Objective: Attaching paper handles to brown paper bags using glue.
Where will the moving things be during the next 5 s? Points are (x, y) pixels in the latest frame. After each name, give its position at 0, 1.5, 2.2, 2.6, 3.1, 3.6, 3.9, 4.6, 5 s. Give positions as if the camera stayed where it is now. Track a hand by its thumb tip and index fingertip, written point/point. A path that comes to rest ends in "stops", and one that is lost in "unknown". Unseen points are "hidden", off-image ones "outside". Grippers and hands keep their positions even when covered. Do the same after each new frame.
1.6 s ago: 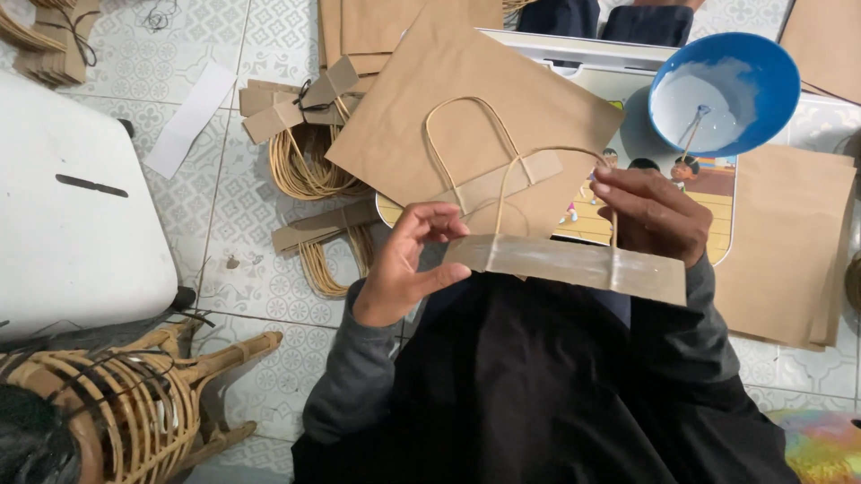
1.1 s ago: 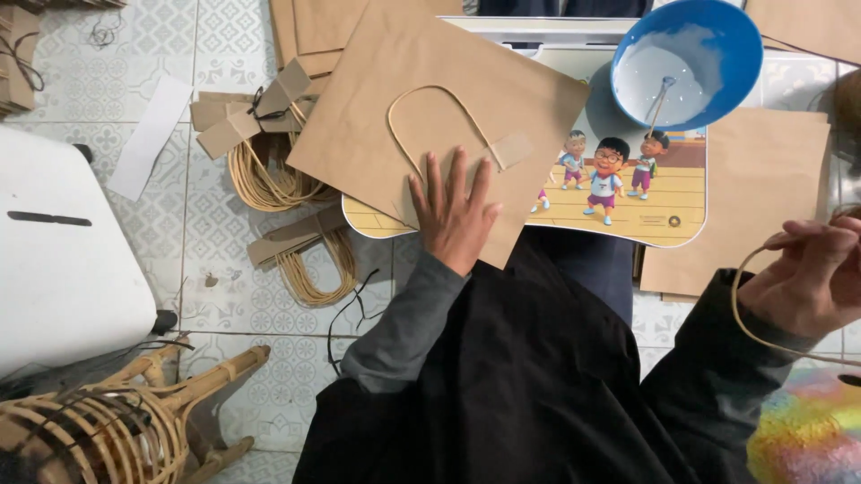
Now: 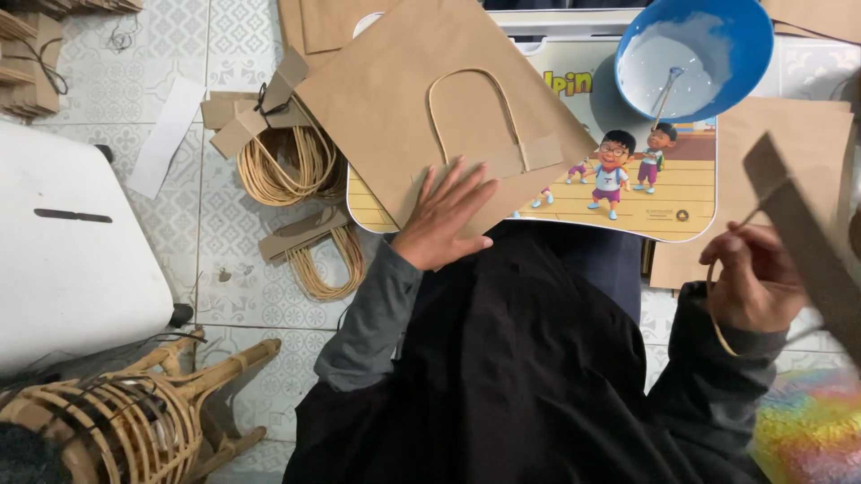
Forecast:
paper cord handle with strip: (787, 262) (508, 205) (513, 199) stops
left hand: (485, 243)/(493, 181) (481, 203)/(478, 201) (481, 199)/(479, 201) (482, 198)/(479, 200) (483, 200)/(480, 200) (483, 200)/(480, 201) (482, 199)/(479, 201) (483, 202)/(481, 202) (485, 206)/(488, 199)
right hand: (734, 240)/(737, 232) (571, 189)/(565, 178) stops

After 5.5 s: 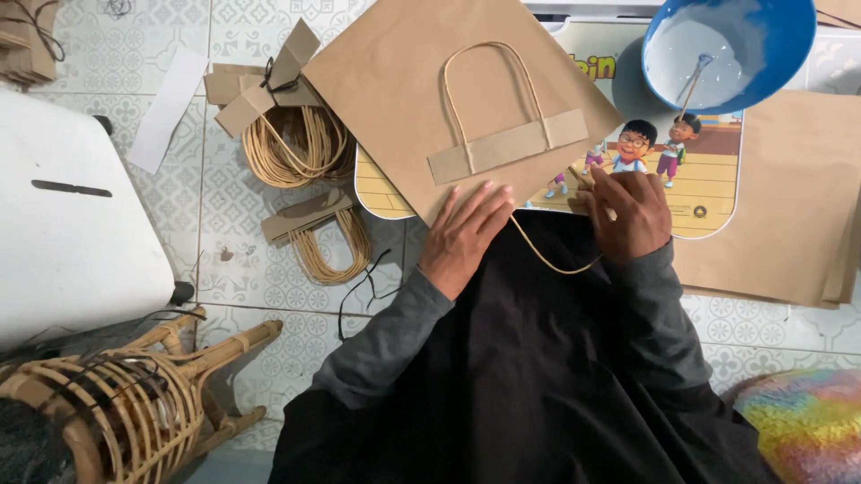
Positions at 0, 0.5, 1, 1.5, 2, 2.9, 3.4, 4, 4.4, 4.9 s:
brown paper bag: (457, 97) (457, 97) (457, 97) (457, 97) (434, 98) (503, 89) (464, 97) (469, 118) stops
paper cord handle with strip: (546, 219) (485, 247) (485, 247) (485, 247) (485, 247) (553, 278) (598, 235) (563, 249) stops
paper cord handle with strip: (502, 118) (502, 118) (502, 118) (502, 118) (502, 118) (495, 98) (265, 163) (513, 167) stops
left hand: (499, 228)/(511, 203) (477, 231)/(496, 212) (461, 236)/(475, 224) (464, 235)/(476, 221) (458, 240)/(476, 225) (449, 200)/(428, 152) (300, 259)/(254, 231) (500, 236)/(483, 190) (486, 241)/(465, 201) (483, 238)/(467, 200)
right hand: (586, 194)/(593, 171) (517, 200)/(523, 156) (486, 236)/(486, 196) (480, 240)/(480, 205) (560, 147)/(573, 115) (678, 132)/(684, 87) (544, 231)/(519, 218) (663, 148)/(682, 99) (711, 106)/(718, 91) (720, 105)/(732, 98)

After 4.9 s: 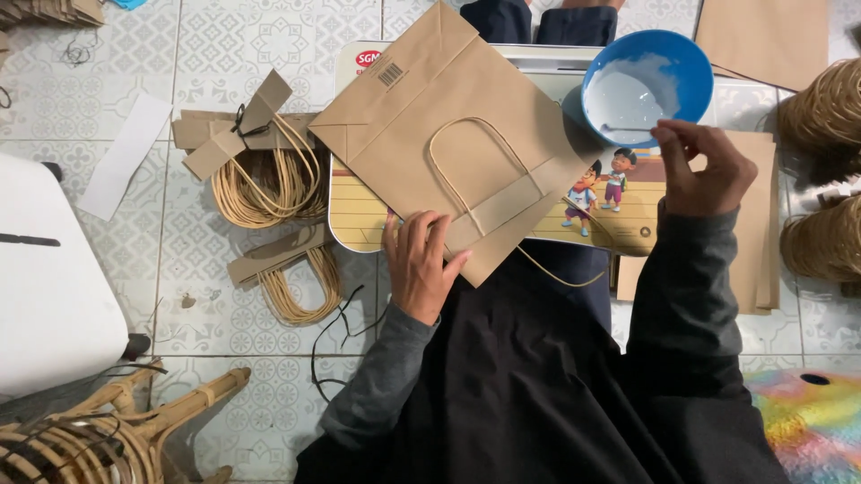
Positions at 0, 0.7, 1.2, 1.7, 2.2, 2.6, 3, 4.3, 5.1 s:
blue-tipped glue brush: (635, 129) (523, 218) (539, 206) (541, 197) (562, 195) (513, 234) (572, 202) (560, 215) (567, 190)
right hand: (656, 129)/(666, 124) (537, 230)/(541, 224) (546, 219)/(538, 224) (567, 207)/(571, 199) (575, 220)/(579, 213) (533, 257)/(538, 248) (592, 223)/(593, 216) (569, 242)/(570, 239) (587, 210)/(585, 210)

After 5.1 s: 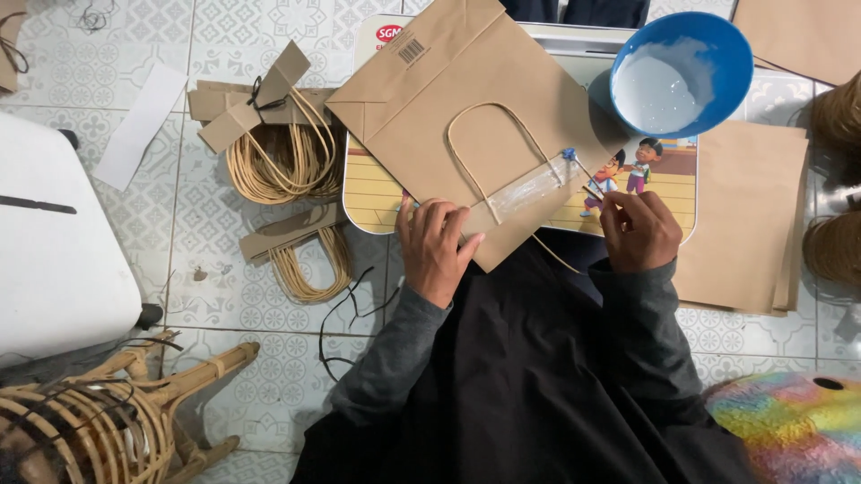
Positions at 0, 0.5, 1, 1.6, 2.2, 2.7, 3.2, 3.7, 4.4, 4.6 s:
blue-tipped glue brush: (589, 177) (516, 221) (674, 106) (671, 107) (598, 192) (507, 231) (522, 216) (525, 213) (495, 228) (522, 214)
left hand: (484, 230)/(465, 213) (483, 231)/(465, 212) (485, 244)/(466, 206) (471, 243)/(457, 213) stops
right hand: (608, 199)/(607, 199) (539, 246)/(538, 238) (707, 118)/(705, 120) (708, 121)/(708, 121) (637, 208)/(635, 202) (533, 243)/(533, 235) (550, 227)/(551, 225) (553, 223)/(549, 222) (526, 240)/(524, 234) (550, 226)/(550, 223)

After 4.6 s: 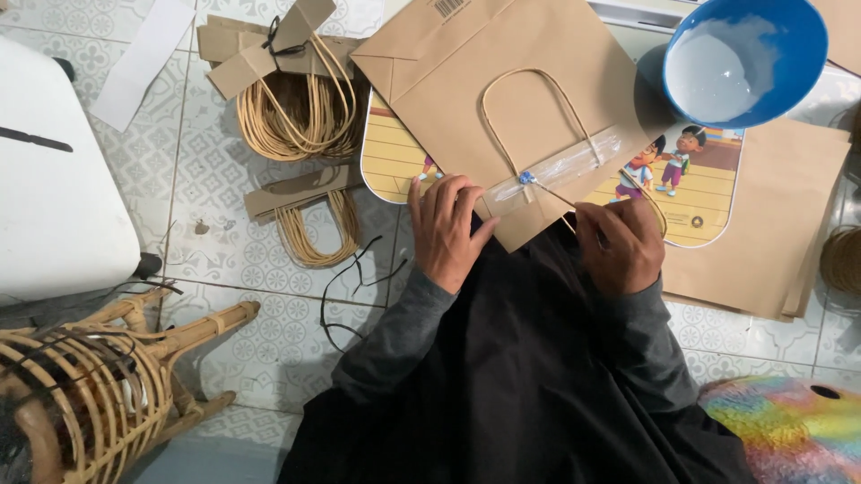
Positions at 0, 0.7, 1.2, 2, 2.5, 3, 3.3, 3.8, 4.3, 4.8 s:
blue-tipped glue brush: (556, 195) (535, 222) (546, 215) (554, 209) (548, 213) (593, 192) (544, 213) (611, 164) (577, 178) (615, 174)
right hand: (584, 210)/(585, 208) (560, 241)/(563, 229) (567, 231)/(569, 226) (580, 222)/(585, 219) (575, 229)/(576, 224) (624, 205)/(621, 206) (564, 230)/(563, 228) (642, 176)/(638, 179) (606, 191)/(603, 192) (630, 204)/(632, 195)

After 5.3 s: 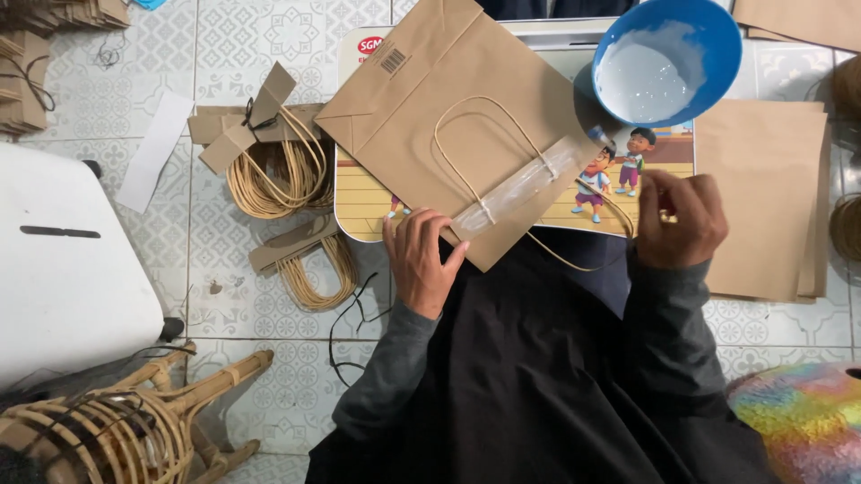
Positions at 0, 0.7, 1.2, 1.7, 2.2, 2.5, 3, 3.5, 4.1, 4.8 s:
brown paper bag: (455, 124) (455, 124) (473, 118) (472, 102) (473, 95) (476, 95) (477, 108) (480, 115) stops
paper cord handle with strip: (572, 230) (572, 230) (572, 230) (535, 229) (540, 204) (542, 194) (539, 217) (538, 229) stops
paper cord handle with strip: (498, 168) (565, 224) (743, 241) (777, 315) (605, 279) (552, 248) (537, 233) stops
blue-tipped glue brush: (622, 155) (670, 100) stops
left hand: (463, 246)/(446, 222) (463, 248)/(474, 250) (537, 253)/(563, 244) (486, 223)/(504, 169) (490, 192)/(495, 164) (488, 187)/(494, 163) (490, 198)/(489, 167) (483, 211)/(486, 173) stops
right hand: (651, 180)/(653, 175) (676, 181)/(624, 149) (751, 301)/(750, 288) (787, 318)/(806, 274) (644, 270)/(649, 252) (592, 239)/(590, 222) (574, 210)/(571, 198) stops

